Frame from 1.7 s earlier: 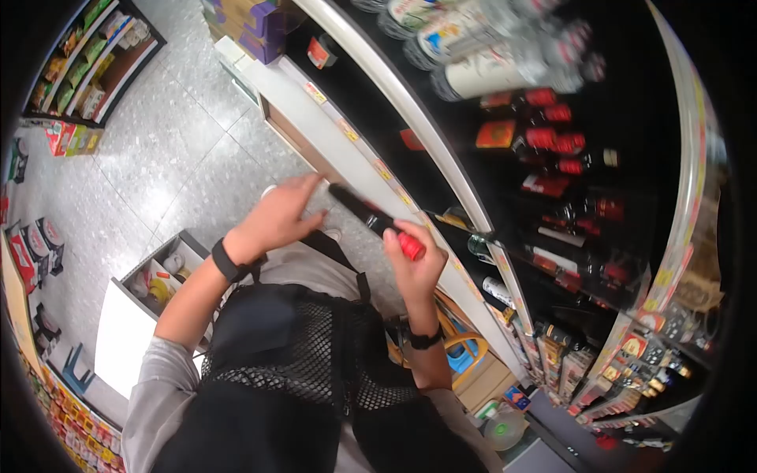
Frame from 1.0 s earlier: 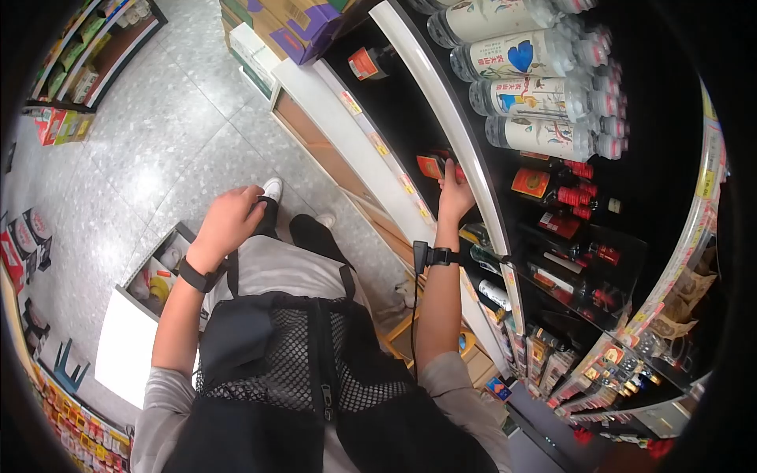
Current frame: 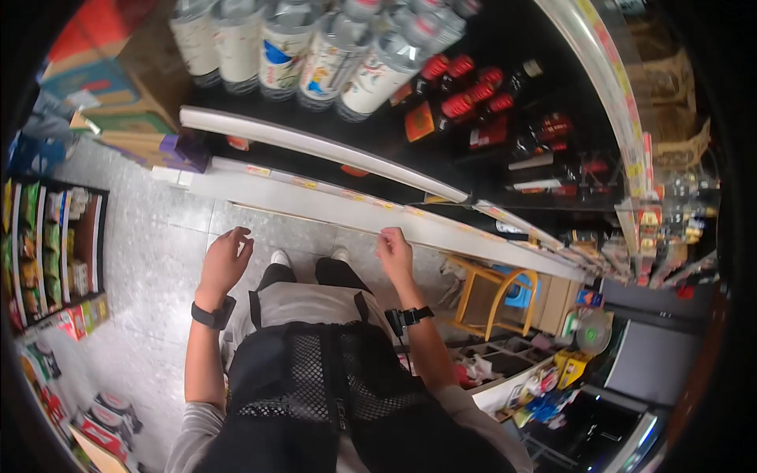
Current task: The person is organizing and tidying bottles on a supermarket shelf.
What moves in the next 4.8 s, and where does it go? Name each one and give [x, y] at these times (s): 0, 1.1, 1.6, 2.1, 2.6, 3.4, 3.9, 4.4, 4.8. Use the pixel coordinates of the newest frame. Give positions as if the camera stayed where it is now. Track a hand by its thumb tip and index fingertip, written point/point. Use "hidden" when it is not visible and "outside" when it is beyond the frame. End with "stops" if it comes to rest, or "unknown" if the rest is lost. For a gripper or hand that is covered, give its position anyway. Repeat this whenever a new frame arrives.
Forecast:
small dark liquor bottle with red cap and orange label: [431, 117] [431, 117] [431, 117] [431, 117] [431, 119] [372, 242] stops
left hand: [249, 238]/[247, 231] [221, 287]/[228, 290] [214, 331]/[219, 332] [223, 286]/[228, 286] [216, 313]/[221, 314] [214, 308]/[220, 308] [217, 295]/[223, 295] stops
right hand: [379, 235]/[383, 230] [352, 234]/[352, 234] [353, 259]/[354, 256] [427, 196]/[450, 189] [416, 124]/[450, 121] [405, 232]/[368, 218] [407, 223]/[364, 215] [407, 221]/[365, 215] [406, 223]/[360, 219]

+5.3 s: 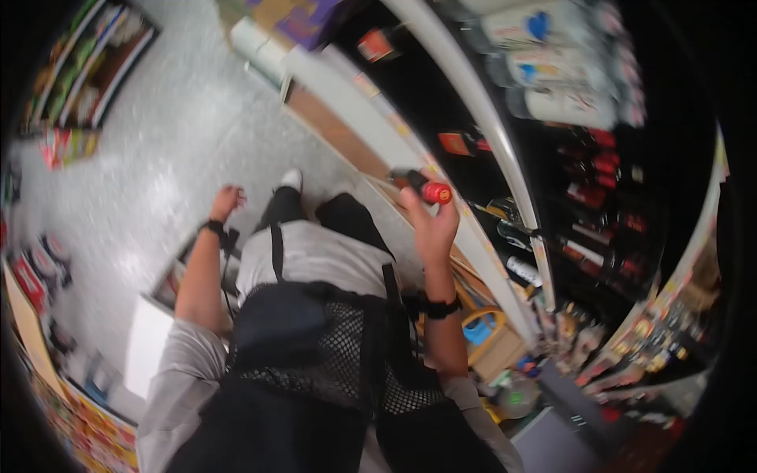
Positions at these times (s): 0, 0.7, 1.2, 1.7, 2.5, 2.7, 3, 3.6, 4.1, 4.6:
small dark liquor bottle with red cap and orange label: [419, 186] [437, 93] [423, 103] [424, 103] [424, 103] [424, 103] [424, 103] [424, 103] [424, 103] [418, 90]
left hand: [236, 184]/[243, 187] [242, 271]/[249, 269] [228, 248]/[235, 246] [228, 252]/[235, 251] [227, 250]/[234, 249] [226, 250]/[233, 249] [225, 251]/[233, 250] [225, 246]/[232, 246] [225, 245]/[231, 244] [223, 239]/[231, 239]
right hand: [410, 187]/[424, 170] [423, 89]/[437, 87] [408, 102]/[421, 98] [471, 89]/[474, 84] [492, 64]/[477, 64] [492, 64]/[477, 65] [483, 57]/[469, 57] [473, 65]/[468, 64] [468, 85]/[466, 80] [409, 87]/[428, 78]

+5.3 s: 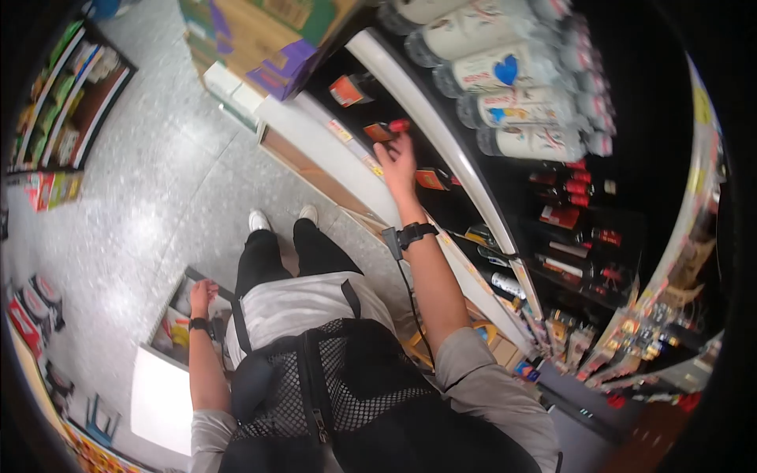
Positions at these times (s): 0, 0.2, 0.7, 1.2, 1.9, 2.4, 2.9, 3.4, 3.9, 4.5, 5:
small dark liquor bottle with red cap and orange label: [383, 131] [381, 131] [376, 130] [400, 115] [437, 81] [437, 80] [441, 80] [440, 81] [442, 83] [436, 90] hidden
left hand: [204, 278]/[211, 277] [200, 268]/[208, 268] [194, 276]/[201, 276] [199, 280]/[207, 280] [223, 313]/[229, 313] [224, 303]/[230, 303] [224, 296]/[231, 295] [221, 293]/[228, 293] [222, 298]/[229, 298] [222, 296]/[229, 295] [203, 282]/[210, 283]
right hand: [376, 142]/[397, 126] [375, 138]/[396, 125] [375, 136]/[391, 127] [387, 118]/[411, 113] [436, 104]/[440, 98] [433, 109]/[438, 100] [423, 99]/[435, 91] [418, 96]/[441, 88] [402, 83]/[427, 72] [401, 79]/[428, 80] [392, 176]/[395, 165]

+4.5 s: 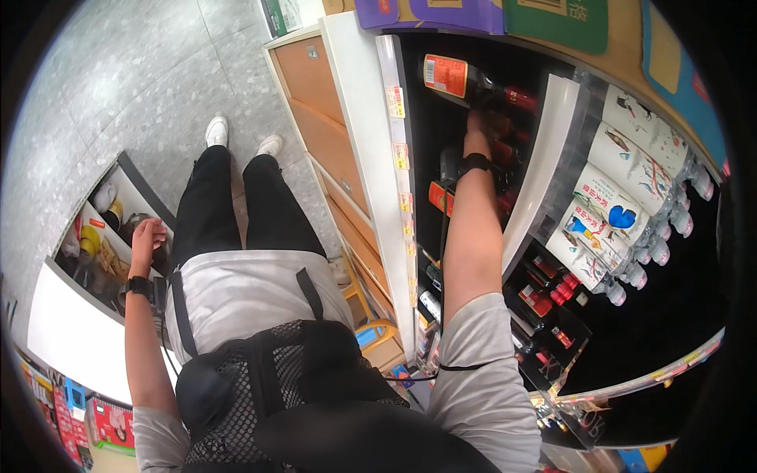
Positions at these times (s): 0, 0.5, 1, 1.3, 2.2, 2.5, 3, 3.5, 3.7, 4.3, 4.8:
small dark liquor bottle with red cap and orange label: hidden [565, 300] [565, 309] [555, 300] [454, 160] [483, 132] [496, 128] [497, 130] [496, 128] hidden hidden
left hand: [152, 217]/[160, 218] [134, 188]/[142, 190] [164, 121]/[170, 124] [177, 139]/[181, 138] [136, 177]/[145, 178] [140, 210]/[148, 211] [141, 204]/[150, 204] [140, 202]/[149, 202] [133, 192]/[141, 192] [122, 194]/[130, 206] [116, 149]/[123, 150]
right hand: [482, 93]/[497, 109] [455, 207]/[465, 199] [562, 308]/[573, 318] [562, 297]/[571, 302] [471, 167]/[482, 178] [504, 130]/[509, 145] [519, 126]/[519, 132] [514, 133]/[516, 135] [501, 126]/[506, 124] [472, 128]/[477, 131] [476, 236]/[486, 229]

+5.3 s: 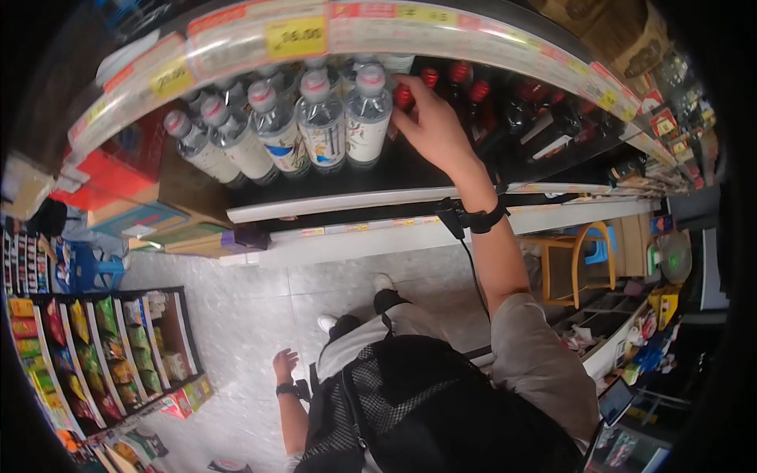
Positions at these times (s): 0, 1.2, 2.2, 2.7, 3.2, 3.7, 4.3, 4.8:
small dark liquor bottle with red cap and orange label: [399, 116] [349, 145] hidden hidden hidden hidden hidden hidden
small dark liquor bottle with red cap and orange label: [474, 114] hidden hidden [444, 93] [441, 181] [332, 209] [342, 164] [335, 169]
left hand: [284, 349]/[289, 346] [323, 395]/[329, 391] [326, 391]/[334, 391] [295, 341]/[301, 339] [303, 359]/[308, 355] [315, 391]/[320, 387] [312, 392]/[317, 387] [321, 397]/[326, 393]
right hand: [401, 106]/[405, 79] [339, 138]/[344, 126] [336, 192]/[339, 192] [433, 96]/[439, 68] [423, 189]/[437, 153] [323, 199]/[333, 186] [336, 148]/[346, 141] [334, 154]/[343, 149]

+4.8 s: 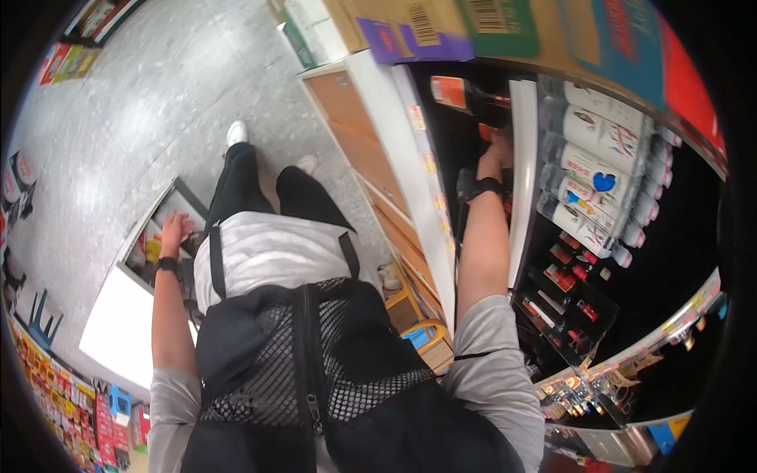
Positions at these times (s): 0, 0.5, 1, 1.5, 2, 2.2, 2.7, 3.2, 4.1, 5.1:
small dark liquor bottle with red cap and orange label: hidden [595, 274] [576, 264] [572, 261] [560, 299] [479, 209] [474, 147] [484, 137] [482, 138] hidden
left hand: [180, 212]/[186, 211] [190, 169]/[196, 171] [207, 140]/[213, 142] [186, 156]/[192, 160] [184, 163]/[191, 164] [180, 176]/[188, 178] [176, 207]/[184, 207] [174, 194]/[181, 193] stops
right hand: [499, 127]/[502, 132] [562, 254]/[570, 251] [583, 272]/[591, 270] [583, 260]/[582, 263] [544, 307]/[560, 321] [483, 216]/[501, 221] [489, 136]/[496, 138] [498, 131]/[506, 136] [489, 128]/[492, 133] [477, 147]/[473, 143]

